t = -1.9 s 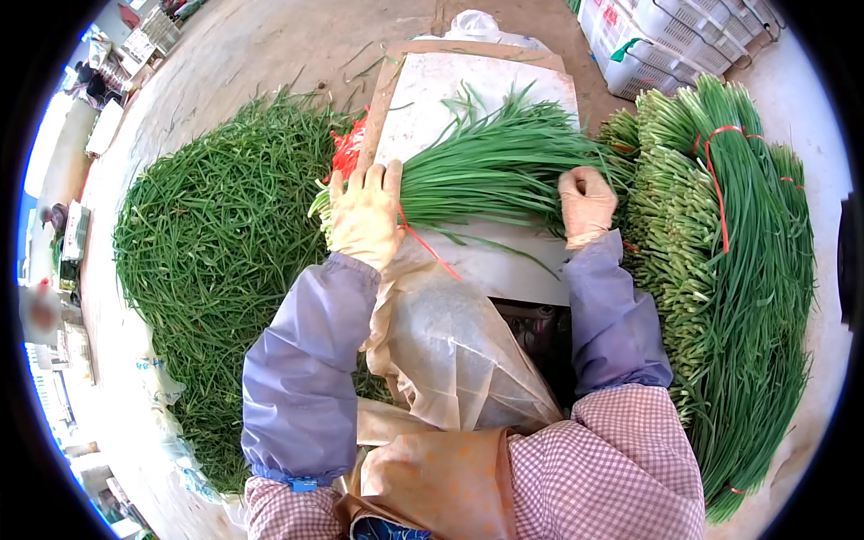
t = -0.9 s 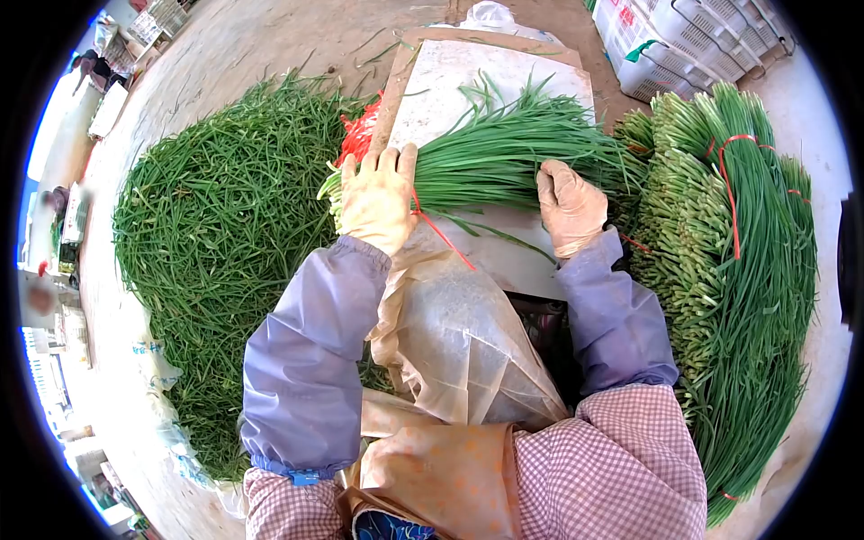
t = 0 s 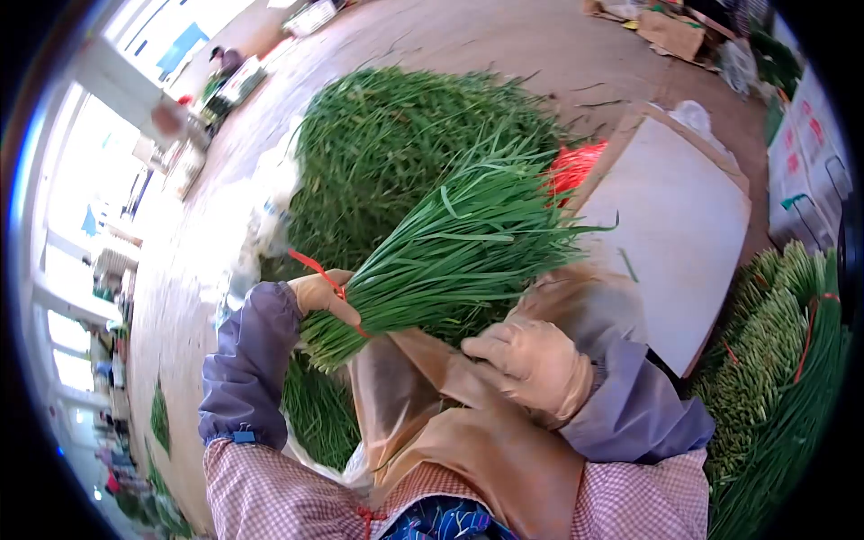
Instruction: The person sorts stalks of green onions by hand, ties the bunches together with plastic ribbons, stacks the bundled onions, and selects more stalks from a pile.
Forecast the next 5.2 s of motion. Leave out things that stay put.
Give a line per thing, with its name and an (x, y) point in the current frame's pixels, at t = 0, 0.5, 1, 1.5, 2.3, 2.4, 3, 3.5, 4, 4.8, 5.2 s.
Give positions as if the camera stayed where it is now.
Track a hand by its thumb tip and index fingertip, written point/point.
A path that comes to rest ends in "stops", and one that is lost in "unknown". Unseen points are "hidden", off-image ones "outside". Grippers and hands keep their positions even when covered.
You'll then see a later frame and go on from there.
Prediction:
green onion bundle tied with red ribbon: (439, 256) (364, 340) (386, 344) (385, 346) (398, 352) (400, 351) (414, 379) (413, 395) (410, 399) (399, 404) (392, 434)
left hand: (357, 326)/(382, 293) (317, 410)/(336, 375) (325, 421)/(327, 378) (335, 427)/(328, 383) (351, 435)/(322, 391) (352, 435)/(322, 392) (365, 455)/(332, 401) (369, 457)/(353, 414) (371, 461)/(353, 419) (367, 453)/(358, 422) (352, 451)/(354, 416)
right hand: (481, 368)/(467, 351) (406, 333)/(423, 336) (454, 281)/(453, 297) (492, 266)/(485, 278) (479, 287)/(477, 293) (463, 298)/(463, 302) (533, 256)/(533, 238) (421, 329)/(420, 316) (453, 299)/(472, 297) (481, 212)/(493, 206) (342, 434)/(322, 382)

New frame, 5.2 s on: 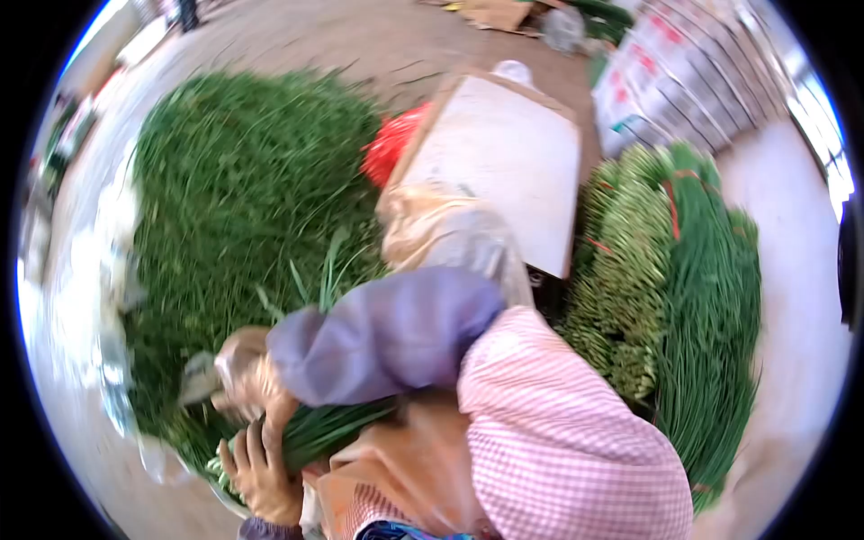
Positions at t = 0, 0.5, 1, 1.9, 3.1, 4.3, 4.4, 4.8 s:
green onion bundle tied with red ribbon: (313, 429) (270, 345) hidden (758, 248) hidden hidden hidden hidden
left hand: (287, 466)/(267, 422) (123, 373)/(87, 351) (266, 352)/(258, 304) (343, 346)/(342, 305) (289, 369)/(270, 330) (298, 377)/(277, 337) (293, 375)/(273, 334) (196, 392)/(190, 377)
right hand: (266, 446)/(220, 401) (248, 370)/(194, 254) unknown

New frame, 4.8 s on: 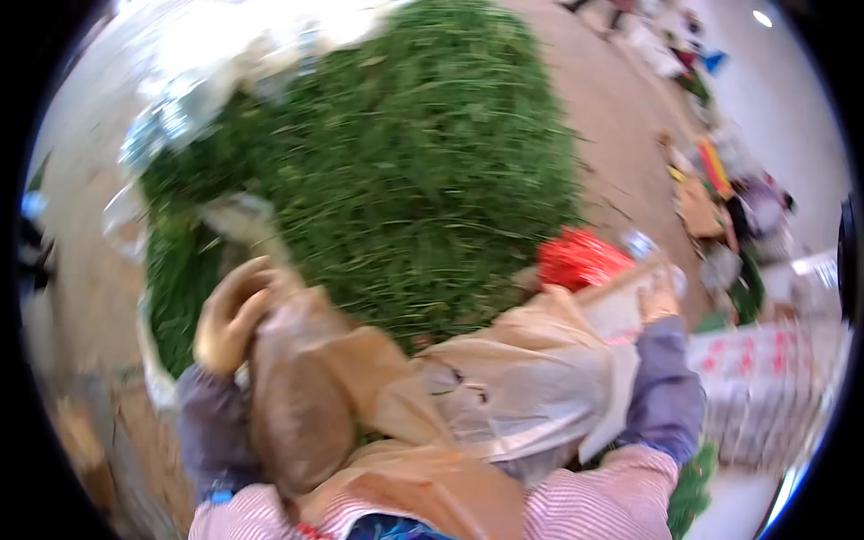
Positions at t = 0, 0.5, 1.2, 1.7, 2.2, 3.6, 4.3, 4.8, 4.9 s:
untied bunch of green onions: hidden hidden hidden hidden hidden (191, 280) (218, 295) stops
left hand: (265, 294)/(268, 264) (255, 346)/(258, 337) (187, 246)/(151, 226) (198, 254)/(158, 228) (177, 254)/(159, 238) (209, 296)/(192, 261) (199, 237)/(187, 219) (221, 252)/(219, 241) (218, 250)/(218, 241)
right hand: (646, 289)/(656, 275) (237, 288)/(233, 280) (220, 238)/(219, 231) (227, 210)/(232, 196) (224, 237)/(220, 231) (202, 267)/(212, 248) (229, 259)/(231, 252) (227, 255)/(230, 249) (221, 252)/(228, 245)

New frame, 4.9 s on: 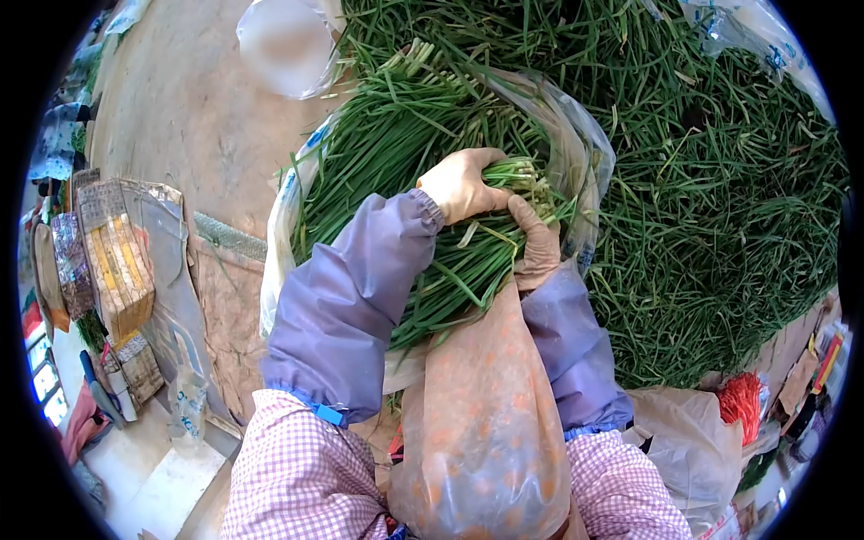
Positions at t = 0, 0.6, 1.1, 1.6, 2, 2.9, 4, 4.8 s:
untied bunch of green onions: (466, 267) (461, 274) (476, 264) (638, 311) (778, 395) hidden outside outside
small handful of green onion stalks: (493, 180) (431, 150) (459, 174) (413, 180) hidden hidden hidden hidden
left hand: (513, 199)/(503, 164) (471, 136)/(454, 104) (488, 174)/(477, 136) (438, 129)/(413, 93) (697, 335)/(754, 269) unknown
right hand: (513, 203)/(518, 182) (535, 227)/(539, 215) (520, 209)/(521, 197) (760, 314)/(758, 297) unknown

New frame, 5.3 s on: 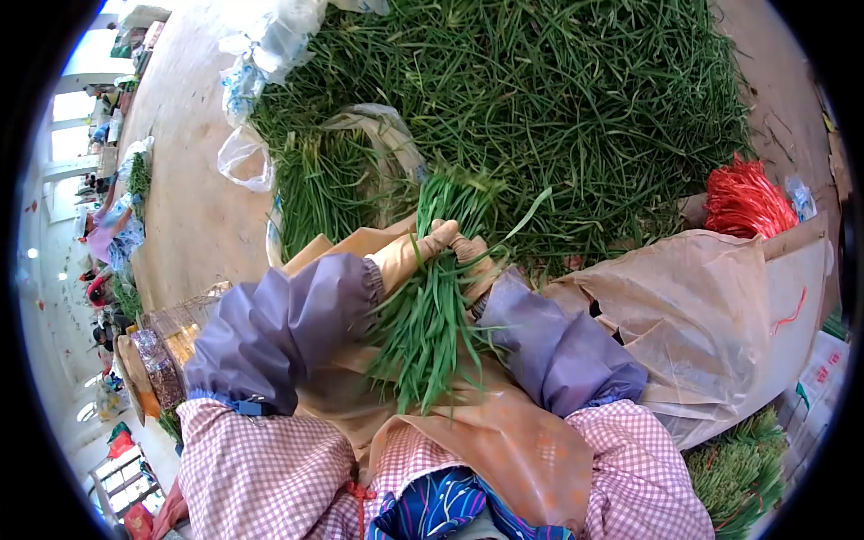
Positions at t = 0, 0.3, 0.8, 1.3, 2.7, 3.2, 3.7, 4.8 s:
untied bunch of green onions: (439, 277) (432, 232) (357, 299) (332, 318) (358, 328) (360, 330) (365, 309) (343, 310)
left hand: (451, 229)/(458, 253) (457, 329)/(446, 260) (369, 414)/(364, 370) (332, 424)/(336, 399) (349, 424)/(360, 390) (346, 427)/(361, 394) (338, 423)/(364, 392) (331, 432)/(350, 428)
right hand: (440, 227)/(433, 226) (412, 250)/(439, 204) (458, 229)/(458, 173) (509, 151)/(514, 142) (459, 240)/(460, 204) (353, 294)/(356, 284) (468, 302)/(478, 238) (395, 340)/(380, 290)

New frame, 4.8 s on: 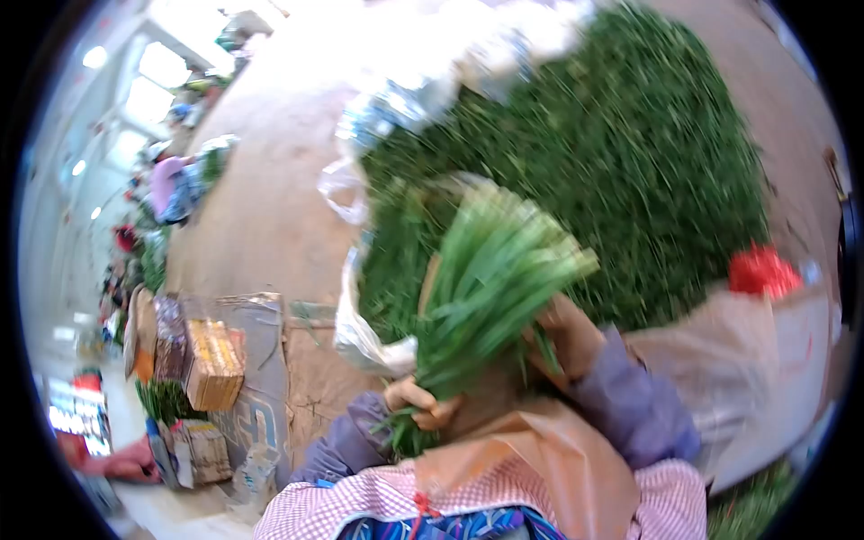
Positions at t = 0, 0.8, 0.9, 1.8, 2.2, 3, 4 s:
untied bunch of green onions: (483, 290) (475, 311) (490, 316) (472, 335) (489, 343) (501, 364) (504, 299)
left hand: (431, 402)/(445, 406) (430, 398)/(457, 378) (428, 410)/(468, 384) (442, 416)/(469, 380) (442, 422)/(471, 379) (440, 414)/(468, 379) (416, 318)/(452, 264)
right hand: (535, 305)/(515, 282) (583, 294)/(568, 297) (656, 270)/(642, 291) (527, 355)/(527, 319) (652, 232)/(640, 240) (582, 296)/(573, 292) (599, 255)/(564, 245)

